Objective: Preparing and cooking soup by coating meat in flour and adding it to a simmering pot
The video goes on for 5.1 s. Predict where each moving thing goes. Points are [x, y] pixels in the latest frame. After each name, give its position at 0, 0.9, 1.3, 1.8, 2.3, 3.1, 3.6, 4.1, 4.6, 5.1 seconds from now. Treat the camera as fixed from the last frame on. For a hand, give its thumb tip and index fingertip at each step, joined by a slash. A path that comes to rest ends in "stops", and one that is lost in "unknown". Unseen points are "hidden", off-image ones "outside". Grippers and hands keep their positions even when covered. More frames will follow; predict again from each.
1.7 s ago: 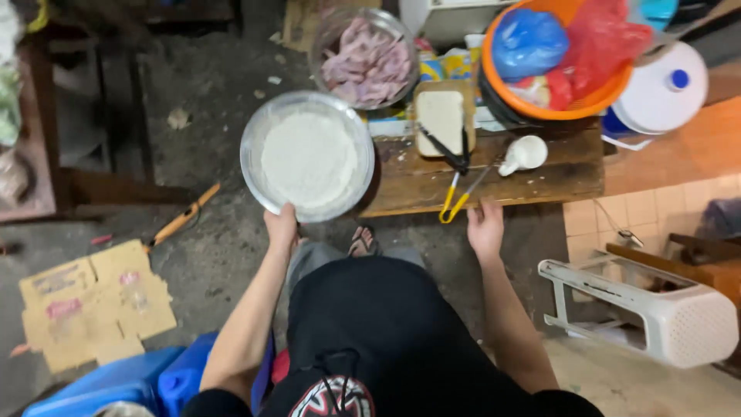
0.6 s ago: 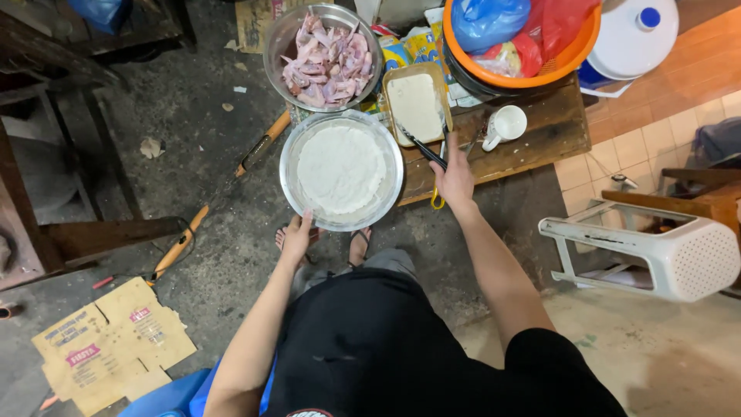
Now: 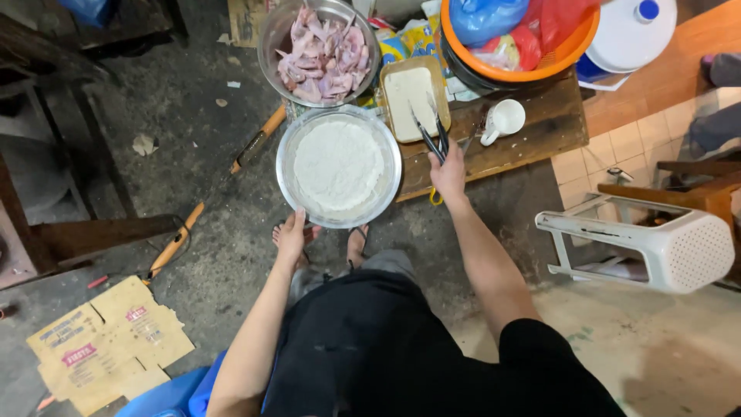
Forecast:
black-handled tongs: [433, 133] [434, 137] [434, 129] [433, 138] [370, 173] [365, 196] [349, 199] [351, 189] [361, 196] [366, 209]
left hand: [312, 210]/[312, 216] [299, 214]/[305, 216] [295, 215]/[302, 217] [286, 219]/[294, 219] [259, 220]/[269, 223] [270, 200]/[277, 204] [282, 196]/[289, 201] [287, 197]/[294, 202] [297, 202]/[296, 198] [295, 203]/[296, 196]
right hand: [430, 158]/[446, 142] [431, 154]/[446, 139] [432, 154]/[448, 139] [430, 157]/[445, 141] [363, 196]/[379, 183] [351, 214]/[367, 208] [333, 222]/[354, 212] [340, 211]/[358, 191] [354, 216]/[369, 198] [361, 225]/[374, 210]

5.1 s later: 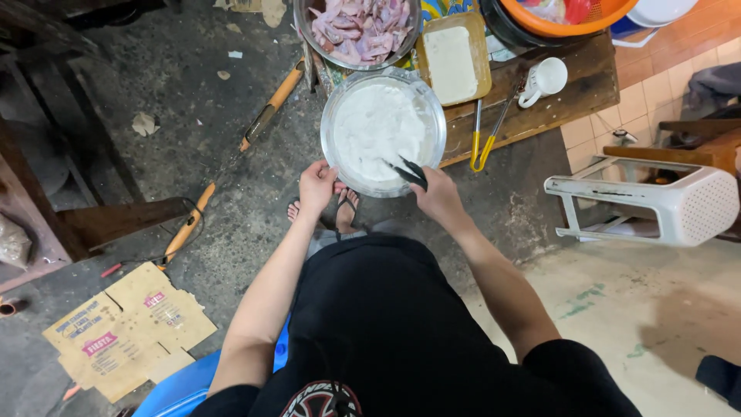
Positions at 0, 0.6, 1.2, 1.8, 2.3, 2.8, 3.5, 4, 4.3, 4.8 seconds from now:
black-handled tongs: [406, 171] [405, 147] [407, 145] [402, 148] [403, 153] [385, 141] [408, 154] [384, 138] [410, 140] [424, 152]
right hand: [409, 187]/[420, 171] [410, 166]/[417, 145] [413, 166]/[422, 141] [406, 169]/[416, 146] [408, 172]/[418, 150] [389, 163]/[403, 135] [414, 171]/[423, 150] [391, 162]/[400, 128] [417, 163]/[422, 131] [431, 172]/[439, 142]

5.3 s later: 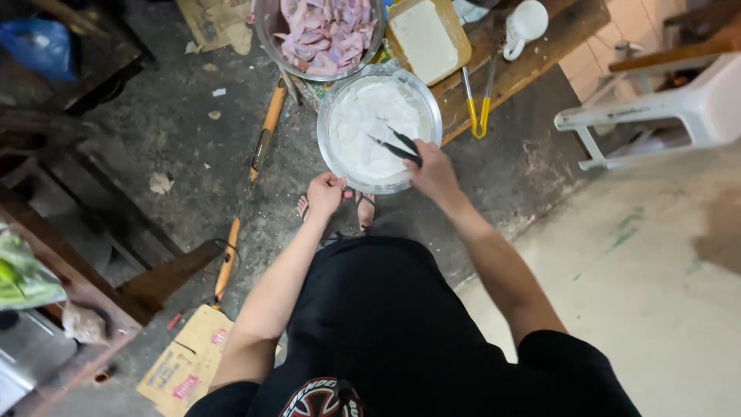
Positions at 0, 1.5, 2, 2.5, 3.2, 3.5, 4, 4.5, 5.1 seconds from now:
black-handled tongs: [397, 144] [373, 137] [415, 137] [423, 137] [383, 145] [395, 129] [382, 133] [403, 140] [407, 151]
right hand: [404, 164]/[413, 143] [375, 162]/[394, 137] [419, 150]/[433, 139] [434, 154]/[433, 126] [401, 160]/[397, 134] [409, 151]/[408, 128] [395, 149]/[396, 126] [416, 158]/[421, 131] [422, 164]/[421, 139]

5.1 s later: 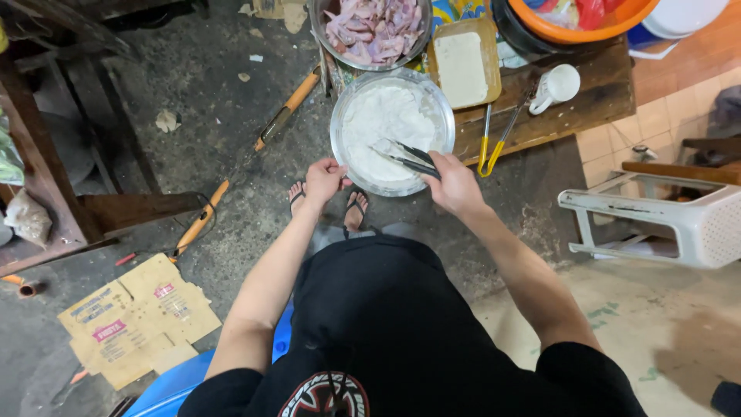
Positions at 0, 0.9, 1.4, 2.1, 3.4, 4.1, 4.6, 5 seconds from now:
black-handled tongs: [412, 159] [427, 172] [428, 140] [433, 162] [420, 143] [441, 158] [444, 165] [443, 154]
right hand: [421, 176]/[428, 152] [430, 184]/[442, 163] [440, 155]/[446, 144] [437, 179]/[449, 166] [422, 161]/[435, 136] [441, 181]/[455, 161] [447, 183]/[459, 164] [438, 178]/[456, 156]

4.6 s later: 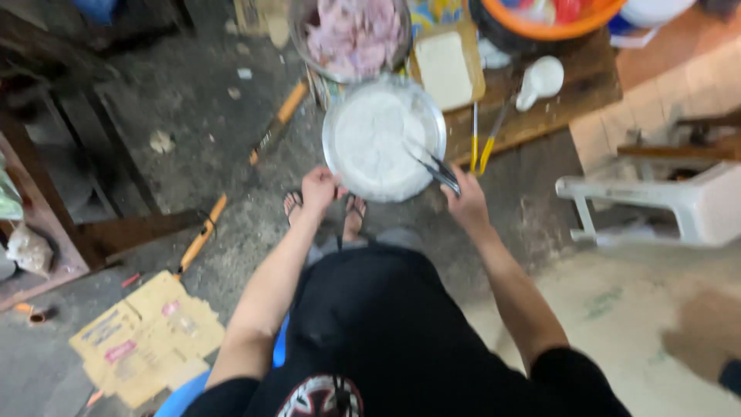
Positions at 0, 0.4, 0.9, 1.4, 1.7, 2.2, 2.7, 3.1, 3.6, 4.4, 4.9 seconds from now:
black-handled tongs: [434, 167] [432, 156] [396, 166] [413, 180] [413, 180] [405, 160] [399, 86] [375, 16] [462, 64] [414, 22] [474, 35]
raw chicken piece: hidden hidden hidden hidden hidden hidden hidden [366, 24] [438, 63] [435, 79] [435, 79]
left hand: [339, 176]/[336, 174] [343, 180]/[341, 173] [220, 222]/[217, 215] [168, 157]/[171, 148] [126, 247]/[116, 239] [160, 213]/[158, 214] [193, 209]/[193, 205] [201, 222]/[202, 220] [204, 223]/[204, 219] [212, 224]/[210, 222] [208, 207]/[208, 206]
right hand: [438, 184]/[449, 165] [429, 180]/[445, 158] [390, 179]/[403, 151] [134, 170]/[117, 142] [241, 185]/[235, 166] [406, 193]/[435, 156] [405, 119]/[427, 99] [396, 44]/[409, 24] [470, 85]/[492, 76] [421, 44]/[443, 49] [480, 59]/[496, 56]

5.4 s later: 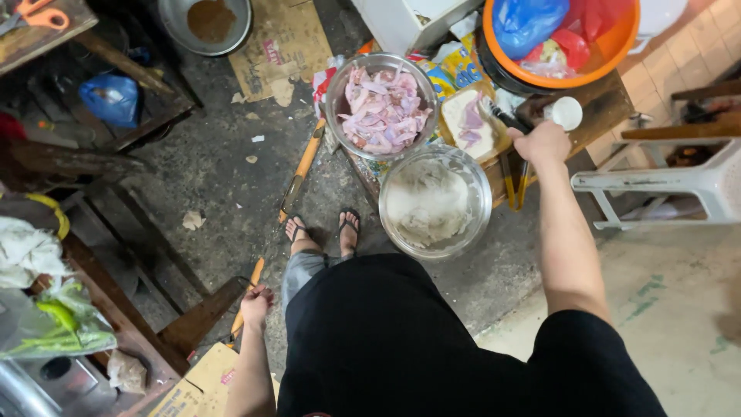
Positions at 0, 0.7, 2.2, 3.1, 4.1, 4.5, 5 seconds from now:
black-handled tongs: [505, 118] [428, 130] [435, 123] [509, 129] [506, 107] [505, 137] [499, 127]
raw chicken piece: hidden hidden hidden hidden [462, 114] [472, 133] [469, 132]
left hand: [270, 284]/[266, 282] [274, 284]/[272, 282] [277, 287]/[276, 284] [272, 279]/[267, 276] [271, 289]/[268, 285] [254, 268]/[253, 265] [242, 288]/[241, 287]
right hand: [510, 134]/[530, 131] [443, 143]/[454, 132] [448, 136]/[454, 125] [511, 147]/[526, 138] [514, 123]/[521, 95] [511, 154]/[516, 138] [502, 145]/[518, 141]

